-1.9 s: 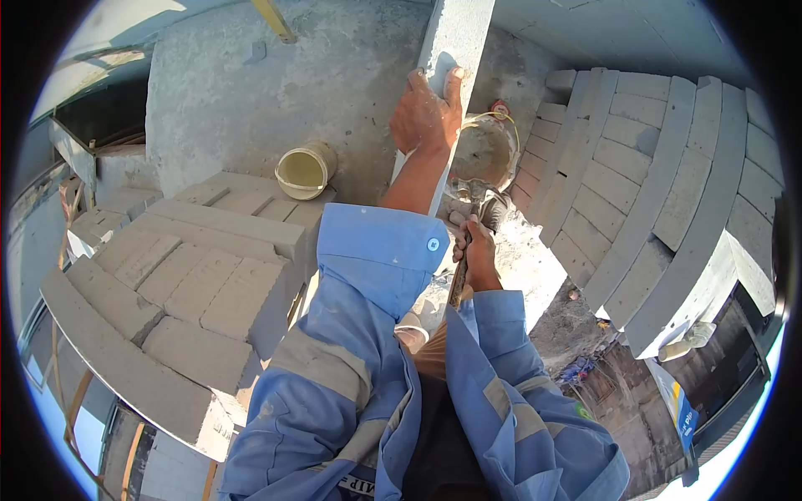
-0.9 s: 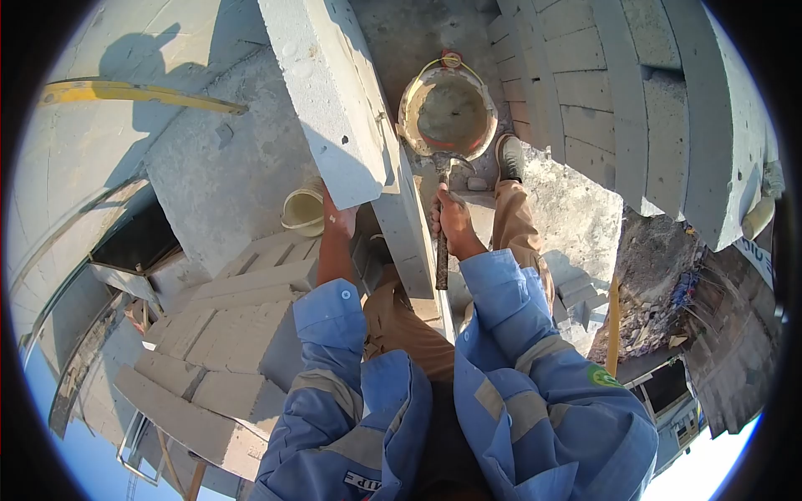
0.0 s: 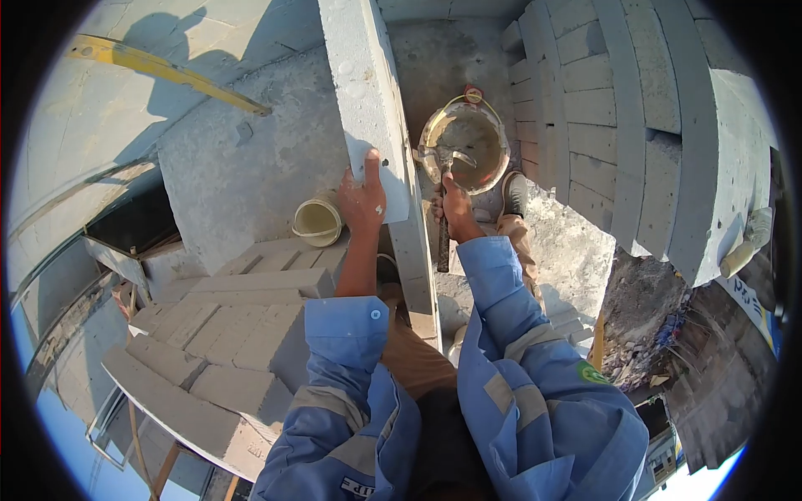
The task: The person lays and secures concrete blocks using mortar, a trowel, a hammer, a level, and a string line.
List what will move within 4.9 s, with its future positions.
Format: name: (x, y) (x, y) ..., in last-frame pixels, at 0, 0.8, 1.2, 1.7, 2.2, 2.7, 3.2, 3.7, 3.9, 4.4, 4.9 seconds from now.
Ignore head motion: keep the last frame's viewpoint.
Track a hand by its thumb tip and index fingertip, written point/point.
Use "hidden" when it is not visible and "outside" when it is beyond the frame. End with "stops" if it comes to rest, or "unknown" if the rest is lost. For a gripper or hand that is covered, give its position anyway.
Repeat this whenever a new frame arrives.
claw hammer: (446, 172) (444, 160) (438, 157) (433, 257) (462, 207) (459, 162) (447, 152) (377, 126) (406, 140) (448, 208) (463, 186)
left hand: (373, 152)/(368, 166) (372, 153)/(367, 166) (373, 154)/(362, 165) (349, 157)/(365, 167) (353, 154)/(363, 168) (368, 149)/(362, 170) stops
right hand: (448, 173)/(436, 191) (442, 162)/(430, 180) (438, 160)/(430, 178) (444, 263)/(443, 243) (463, 225)/(452, 239) (462, 169)/(443, 188) (451, 167)/(444, 180) (388, 146)/(406, 143) (408, 175)/(420, 175) (457, 208)/(441, 222) (466, 196)/(451, 218)

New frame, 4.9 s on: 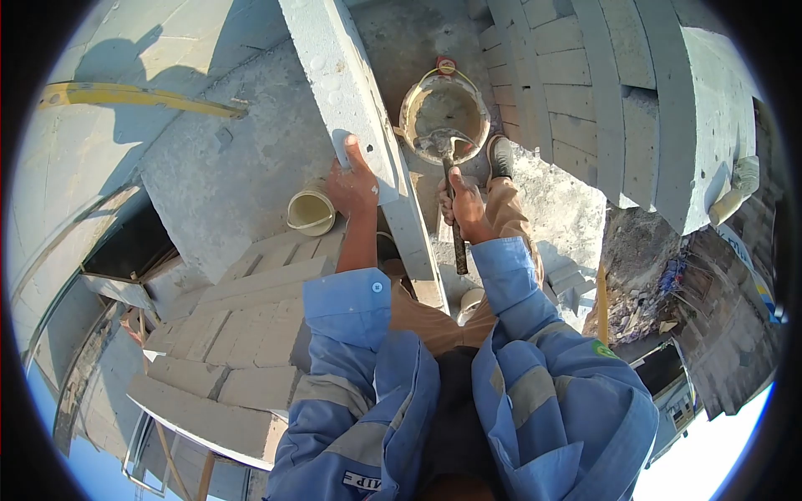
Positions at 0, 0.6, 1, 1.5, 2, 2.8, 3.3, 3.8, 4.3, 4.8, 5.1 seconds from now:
claw hammer: (447, 159) (442, 156) (395, 143) outside (518, 242) hidden hidden hidden (517, 209) outside outside
long steel nail: hidden hidden hidden hidden hidden (334, 475) (334, 475) outside outside hidden hidden
left hand: (351, 137)/(345, 154) (351, 136)/(348, 154) (346, 142)/(347, 155) (351, 142)/(341, 151) (344, 149)/(348, 161) (379, 282)/(375, 276) (340, 490)/(337, 489) outside outside outside outside
right hand: (452, 168)/(441, 191) (442, 166)/(434, 180) (401, 162)/(403, 140) (307, 7)/(340, 13) (517, 259)/(531, 260) (549, 309)/(565, 304) (537, 297)/(554, 289) (539, 297)/(547, 298) (522, 230)/(526, 244) (406, 16)/(420, 23) outside

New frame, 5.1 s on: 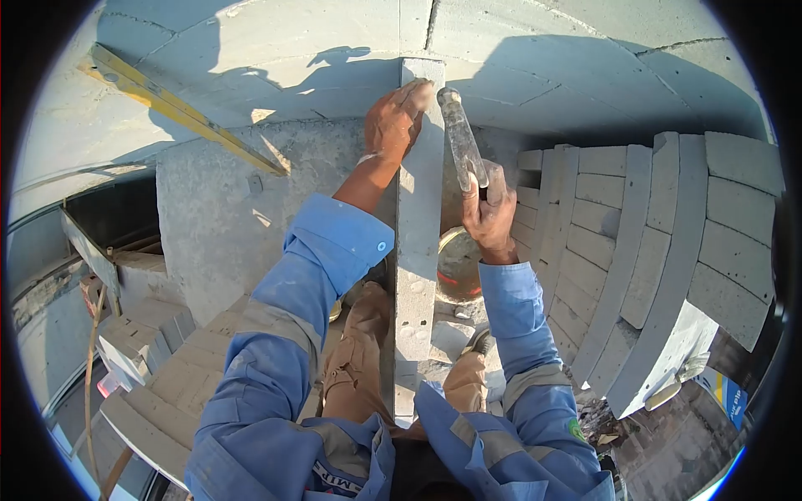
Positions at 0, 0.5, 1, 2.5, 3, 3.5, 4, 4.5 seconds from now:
claw hammer: (464, 144) (433, 152) (435, 143) (433, 152) (468, 194) (448, 130) (466, 172) (445, 119)
left hand: (423, 101)/(429, 86) (423, 102)/(429, 84) (418, 104)/(429, 85) (442, 189)/(390, 152) stops
right hand: (465, 176)/(474, 167) (440, 175)/(453, 166) (437, 175)/(452, 167) (453, 160)/(469, 153) (471, 188)/(475, 170) (458, 144)/(472, 139) (463, 160)/(474, 144) (458, 132)/(472, 126)

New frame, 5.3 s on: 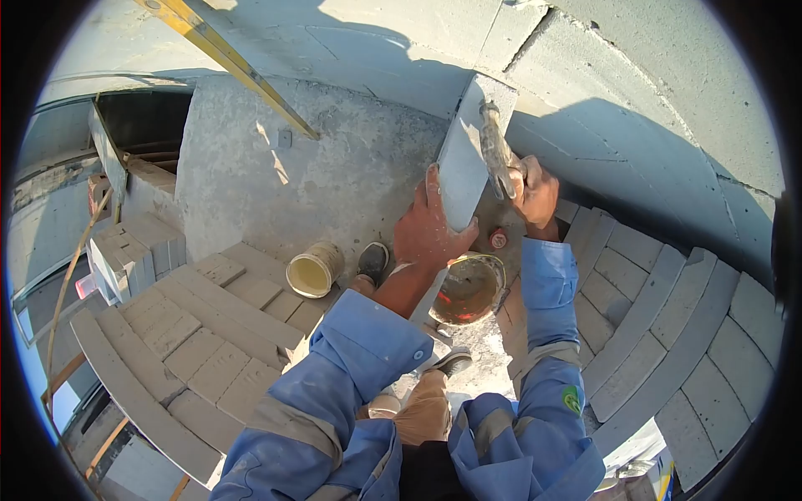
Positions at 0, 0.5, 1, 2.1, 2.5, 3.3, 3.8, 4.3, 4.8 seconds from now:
claw hammer: (497, 153) (506, 198) (503, 155) (465, 324) (447, 369) (456, 363) (469, 325) (457, 333) (455, 337)
left hand: (470, 226)/(427, 167) (470, 224)/(426, 168) (470, 223)/(428, 167) (437, 124)/(437, 135) (455, 114)/(456, 115) (456, 111)/(459, 108) (454, 118)/(454, 114) stops
right hand: (501, 169)/(521, 173) (508, 191)/(520, 181) (511, 164)/(524, 171) (437, 342)/(438, 348) (425, 384)/(419, 390) (439, 374)/(431, 388) (461, 343)/(450, 345) (445, 346)/(439, 356) (443, 351)/(438, 361)

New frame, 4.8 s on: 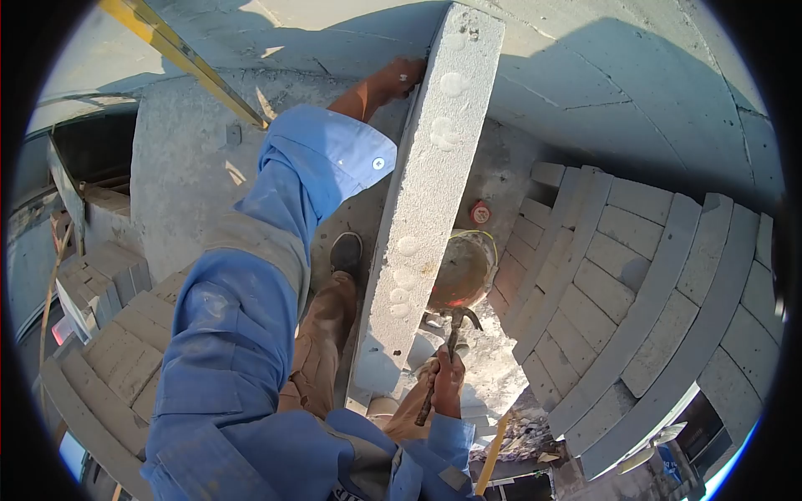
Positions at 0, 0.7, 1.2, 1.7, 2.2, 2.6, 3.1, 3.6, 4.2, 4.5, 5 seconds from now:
claw hammer: (455, 329) (464, 341) (444, 338) (432, 349) (436, 350) (489, 318) (513, 253) (521, 185) (491, 119) (485, 114) (434, 117)
string line with anchor nail: hidden hidden (423, 64) (410, 63) (249, 117) (423, 10) (451, 14) (448, 13) (446, 7) (446, 6) (441, 23)
left hand: (423, 77)/(425, 73) (420, 74)/(419, 86) (421, 84)/(415, 89) (397, 66)/(390, 65) (248, 97)/(254, 105) (425, 17)/(425, 32) (462, 23)/(456, 36) (453, 23)/(452, 33) (454, 18)/(448, 27) (454, 15)/(446, 25) (455, 9)/(442, 21)
right hand: (444, 348)/(440, 361) (452, 357)/(449, 371) (436, 355)/(434, 368) (423, 361)/(420, 373) (425, 363)/(424, 376) (470, 337)/(466, 351) (491, 287)/(484, 299) (505, 236)/(509, 233) (490, 178)/(495, 171) (484, 171)/(490, 166) (460, 148)/(494, 130)

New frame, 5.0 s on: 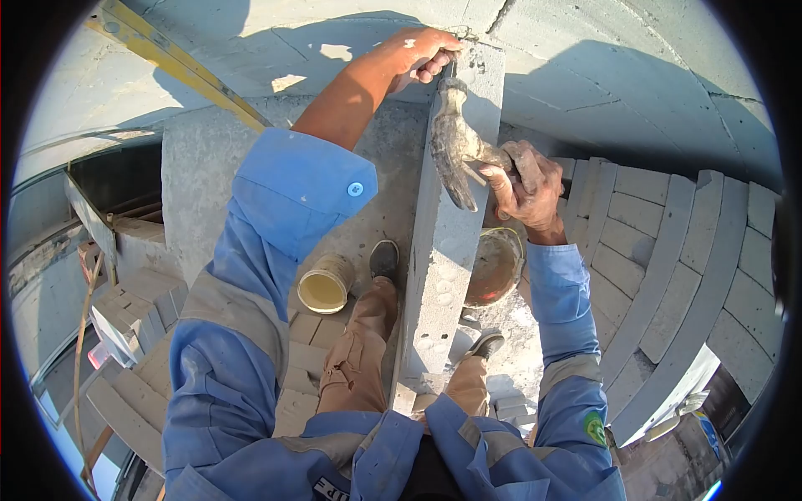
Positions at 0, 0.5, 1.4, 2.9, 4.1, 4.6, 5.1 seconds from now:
claw hammer: (459, 145) (452, 132) (460, 148) (471, 107) (466, 101) (472, 111) (465, 102)
string line with anchor nail: (452, 60) (455, 58) (456, 65) (455, 45) stops
left hand: (462, 46)/(453, 58) (462, 47)/(455, 58) (464, 45)/(456, 56) (450, 63)/(453, 73) (449, 65)/(454, 76) stops
right hand: (481, 168)/(505, 150) (474, 157)/(498, 136) (480, 161)/(506, 145) (489, 140)/(510, 130) (488, 126)/(511, 127) (492, 131)/(511, 131) (485, 128)/(506, 131)

